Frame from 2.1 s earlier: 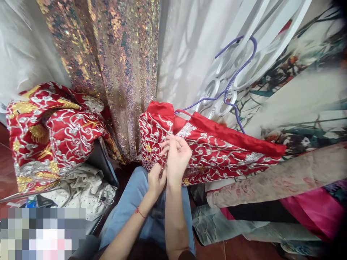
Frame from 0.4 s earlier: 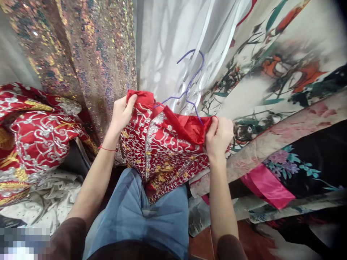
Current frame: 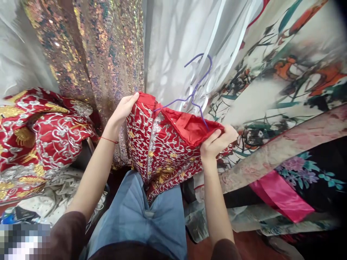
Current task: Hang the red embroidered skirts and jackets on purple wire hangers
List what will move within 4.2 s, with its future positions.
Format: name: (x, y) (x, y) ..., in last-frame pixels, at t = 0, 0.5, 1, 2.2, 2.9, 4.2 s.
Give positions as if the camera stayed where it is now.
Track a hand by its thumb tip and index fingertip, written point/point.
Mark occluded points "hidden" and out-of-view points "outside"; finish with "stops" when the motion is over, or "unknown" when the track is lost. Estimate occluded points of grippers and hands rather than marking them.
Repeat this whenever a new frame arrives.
red embroidered skirt: (169, 148) (184, 150) (182, 152) (173, 154) (181, 150) (183, 148)
left hand: (140, 92)/(142, 104) (146, 102)/(148, 112) (143, 122)/(139, 121) (157, 145)/(154, 151) (146, 156)/(151, 156) (145, 129)/(151, 139)
right hand: (221, 130)/(222, 124) (158, 139)/(160, 137) (159, 138)/(160, 141) (148, 106)/(156, 112) (142, 177)/(138, 173) (153, 167)/(150, 168)

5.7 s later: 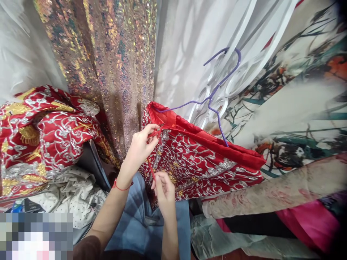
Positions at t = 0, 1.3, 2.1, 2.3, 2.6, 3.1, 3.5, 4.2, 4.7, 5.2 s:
red embroidered skirt: (192, 159) (191, 161) (184, 165) (185, 167) (184, 168) (183, 165) (182, 165) (182, 170) (182, 170) (181, 166)
left hand: (156, 137)/(161, 128) (148, 138)/(149, 133) (142, 113)/(144, 115) (143, 115)/(145, 115) (149, 120)/(147, 115) (153, 123)/(154, 126) (150, 121)/(155, 119) (165, 142)/(162, 137) (158, 122)/(158, 125) (144, 117)/(144, 118)
right hand: (156, 177)/(153, 178) (159, 162)/(164, 158) (187, 119)/(181, 124) (195, 119)/(186, 127) (181, 131)/(179, 139) (196, 123)/(192, 124) (185, 136)/(181, 135) (163, 134)/(159, 134) (170, 128)/(169, 127) (185, 138)/(181, 139)

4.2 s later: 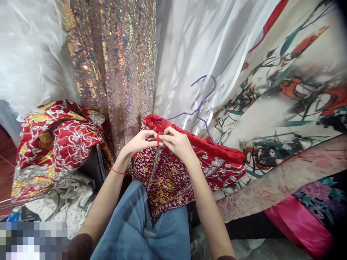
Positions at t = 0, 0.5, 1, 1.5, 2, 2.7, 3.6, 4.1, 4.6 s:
red embroidered skirt: (177, 170) (177, 171) (177, 168) (176, 165) (175, 162) (177, 160) (178, 163) (180, 165) (179, 167)
left hand: (162, 145)/(160, 141) (156, 128)/(156, 131) (144, 125)/(144, 126) (151, 126)/(153, 116) (150, 119)/(152, 119) (154, 120)/(152, 121) (149, 128)/(151, 131) (151, 126)/(151, 129) (151, 128)/(149, 122)
right hand: (160, 138)/(157, 139) (166, 134)/(165, 133) (179, 143)/(176, 143) (192, 152)/(194, 148) (222, 157)/(227, 158) (225, 147)/(233, 139) (165, 123)/(166, 117) (173, 128)/(166, 123) (173, 141)/(176, 142)

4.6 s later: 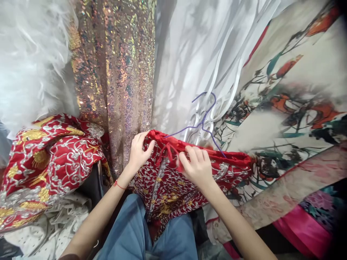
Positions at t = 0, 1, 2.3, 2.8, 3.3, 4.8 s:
red embroidered skirt: (183, 181) (183, 186) (183, 181) (187, 179) (187, 179) (200, 175)
red and gold embroidered jacket: (54, 162) (54, 162) (54, 162) (54, 162) (28, 160) (130, 164)
left hand: (154, 142)/(151, 135) (150, 135)/(148, 136) (154, 137)/(153, 136) (125, 191)/(127, 188) (80, 223)/(87, 216) (139, 109)/(137, 109)
right hand: (178, 155)/(181, 155) (166, 163)/(164, 161) (178, 148)/(181, 146) (63, 192)/(32, 171) (16, 170)/(19, 164) (156, 146)/(158, 147)

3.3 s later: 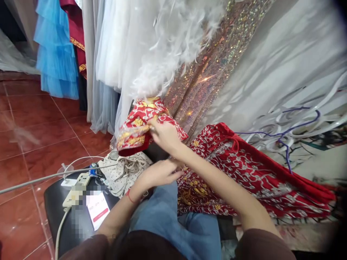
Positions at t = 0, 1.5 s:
red embroidered skirt: (239, 181) (258, 183)
red and gold embroidered jacket: (147, 124) (182, 150)
left hand: (185, 174)/(184, 172) (208, 106)/(203, 106)
right hand: (153, 129)/(149, 126) (232, 143)/(232, 145)

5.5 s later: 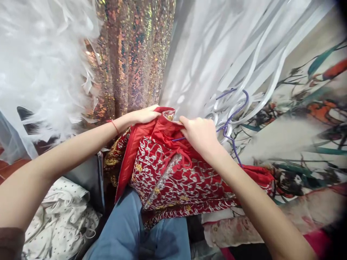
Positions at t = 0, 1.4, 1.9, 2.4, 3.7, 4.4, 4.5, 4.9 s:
red and gold embroidered jacket: (138, 144) (160, 133) (187, 137) (177, 139) (190, 155) (180, 167) stops
left hand: (163, 117)/(169, 119) (169, 129)/(173, 125) (160, 122)/(148, 121) (139, 127)/(134, 125) (255, 170)/(230, 155) (236, 151)/(237, 142) (235, 148)/(236, 138) (231, 154)/(230, 145)

